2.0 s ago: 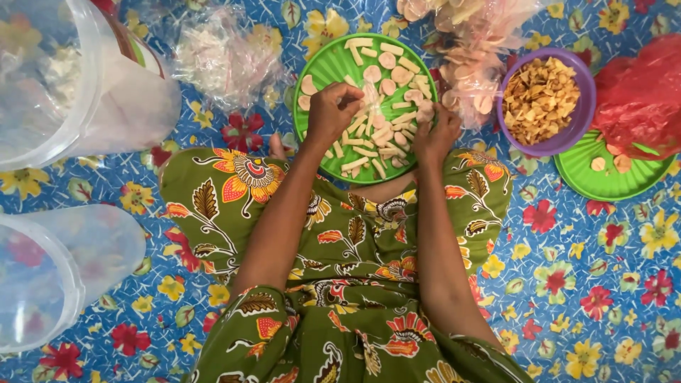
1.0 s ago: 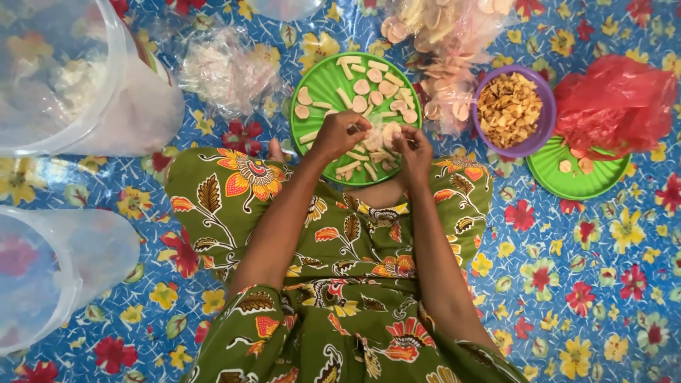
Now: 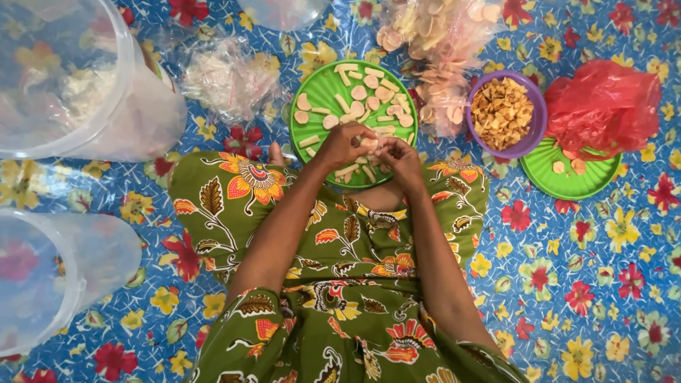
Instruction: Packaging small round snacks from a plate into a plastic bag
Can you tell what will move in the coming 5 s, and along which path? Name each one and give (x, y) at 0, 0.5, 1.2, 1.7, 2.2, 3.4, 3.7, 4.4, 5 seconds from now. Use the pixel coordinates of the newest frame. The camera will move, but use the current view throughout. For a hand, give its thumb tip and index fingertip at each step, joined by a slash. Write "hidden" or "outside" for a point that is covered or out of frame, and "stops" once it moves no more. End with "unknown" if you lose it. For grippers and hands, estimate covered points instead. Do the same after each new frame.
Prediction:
small clear bag of round snacks: (371, 146) (373, 136) (368, 128) (376, 131) (372, 137) (376, 130) (373, 130) stops
left hand: (372, 154)/(375, 137) (367, 139)/(372, 125) (366, 130)/(367, 114) (369, 134)/(371, 117) (371, 145)/(374, 121) (372, 142)/(376, 117) (369, 136)/(372, 113) stops
right hand: (371, 156)/(378, 144) (386, 133)/(387, 127) (400, 119)/(400, 113) (388, 134)/(394, 131) (382, 143)/(385, 139) (381, 142)/(389, 136) (389, 133)/(399, 124) (399, 130)/(407, 118) (402, 132)/(402, 126)

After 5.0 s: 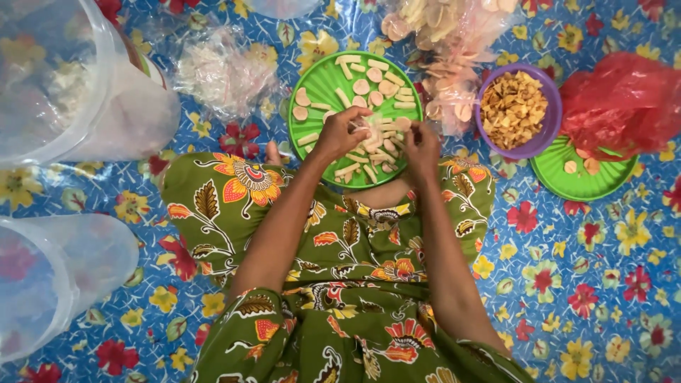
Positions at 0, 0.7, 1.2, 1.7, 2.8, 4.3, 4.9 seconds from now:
small clear bag of round snacks: (371, 133) (376, 140) (373, 144) (367, 151) (366, 149) (369, 142) (398, 78)
round pink snack: (402, 124) (379, 142) hidden hidden hidden hidden hidden
left hand: (368, 134)/(370, 111) (370, 145)/(374, 125) (376, 146)/(376, 128) (371, 137)/(372, 133) (372, 138)/(372, 133) (363, 133)/(362, 139) (349, 96)/(346, 83)
right hand: (405, 133)/(406, 127) (382, 150)/(384, 136) (375, 154)/(384, 138) (375, 147)/(381, 142) (376, 144)/(384, 133) (380, 148)/(381, 147) (414, 76)/(414, 78)

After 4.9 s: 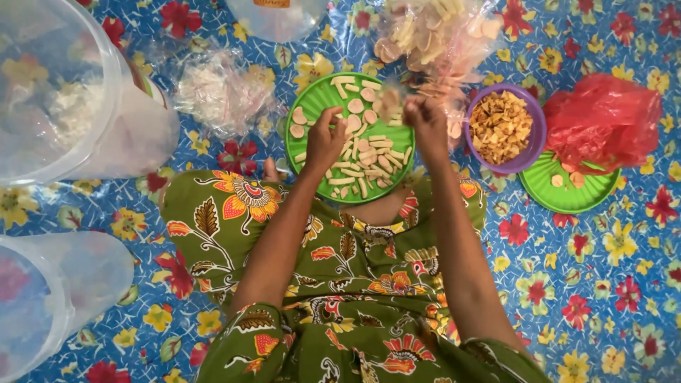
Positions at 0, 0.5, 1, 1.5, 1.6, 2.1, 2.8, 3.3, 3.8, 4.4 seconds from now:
small clear bag of round snacks: (392, 103) (375, 48) stops
small clear bag for stick snacks: hidden hidden hidden hidden hidden hidden hidden (290, 90) (366, 167) (368, 158)
left hand: (345, 121)/(342, 108) (348, 121)/(347, 110) (345, 116)/(345, 111) (282, 96)/(287, 91) (247, 86)/(252, 81) (223, 105)/(217, 86) (237, 84)/(242, 86) (284, 95)/(286, 91) (358, 177)/(361, 168) (345, 163)/(349, 141)
right hand: (407, 103)/(407, 104) (394, 83)/(390, 63) (377, 114)/(383, 111) (386, 168)/(386, 160) (389, 175)/(391, 166) (398, 174)/(395, 165) (392, 169)/(392, 162) (396, 164)/(391, 157) (384, 167)/(379, 166) (384, 165)/(383, 164)

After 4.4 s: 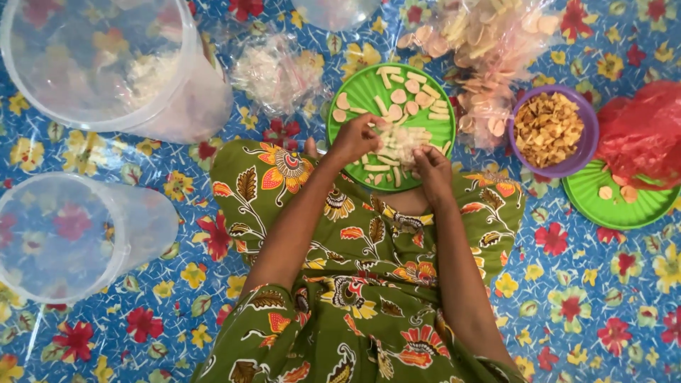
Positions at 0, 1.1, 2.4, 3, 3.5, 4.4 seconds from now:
small clear bag for stick snacks: (402, 143) (400, 136) (400, 151) (390, 124) (394, 124) (399, 132)
left hand: (380, 145)/(385, 125) (398, 144)/(393, 143) (401, 166)/(404, 142) (382, 127)/(383, 116) (384, 127)/(387, 116) (390, 134)/(393, 121)
right hand: (417, 151)/(416, 151) (399, 149)/(402, 149) (408, 163)/(405, 157) (425, 148)/(424, 139) (418, 143)/(419, 135) (419, 143)/(419, 137)

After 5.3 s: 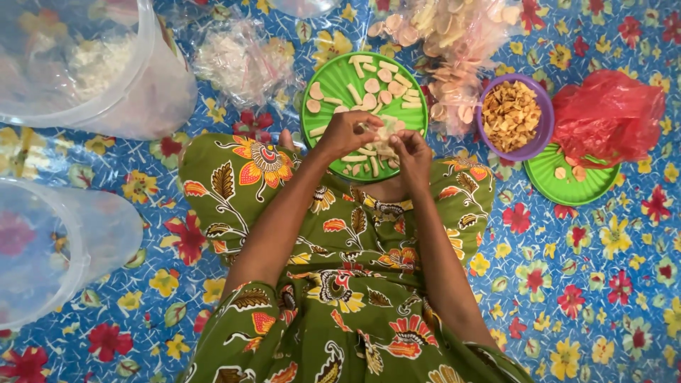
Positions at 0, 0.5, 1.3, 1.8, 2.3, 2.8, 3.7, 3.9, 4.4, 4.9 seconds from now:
small clear bag for stick snacks: (385, 135) (371, 110) (372, 105) (374, 116) (377, 134) (381, 139) (383, 134) (383, 131) (355, 91) (345, 77)
left hand: (378, 140)/(383, 124) (364, 112)/(368, 99) (365, 106)/(368, 94) (367, 116)/(369, 103) (372, 136)/(376, 123) (372, 142)/(379, 126) (378, 142)/(386, 125) (378, 138)/(384, 125) (350, 89)/(350, 75) (338, 81)/(337, 70)
right hand: (391, 137)/(395, 134) (390, 121)/(395, 116) (353, 152)/(354, 142) (383, 137)/(390, 128) (387, 141)/(389, 130) (387, 144)/(392, 135) (396, 133)/(398, 131) (393, 132)/(396, 130) (384, 134)/(383, 131) (325, 132)/(324, 127)

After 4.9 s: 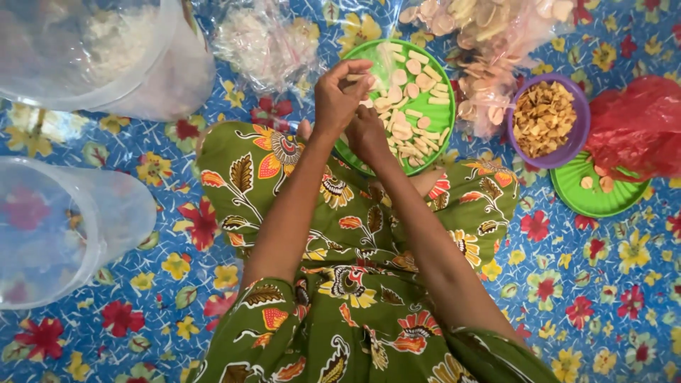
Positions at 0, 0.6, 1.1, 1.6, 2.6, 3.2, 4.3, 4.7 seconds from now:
small clear bag for stick snacks: (380, 74) (395, 104) (403, 123) (407, 122) (407, 131) (404, 139) (402, 132) (393, 114)
left hand: (372, 79)/(372, 66) (384, 105)/(388, 86) (392, 125)/(401, 106) (393, 129)/(408, 103) (396, 137)/(400, 126) (395, 141)/(400, 131) (400, 128)/(401, 123) (392, 101)/(393, 97)
right hand: (349, 127)/(348, 121) (400, 131)/(406, 118) (413, 139)/(419, 129) (416, 136)/(421, 125) (416, 142)/(424, 130) (411, 147)/(420, 137) (414, 139)/(427, 122) (414, 138)/(420, 126)

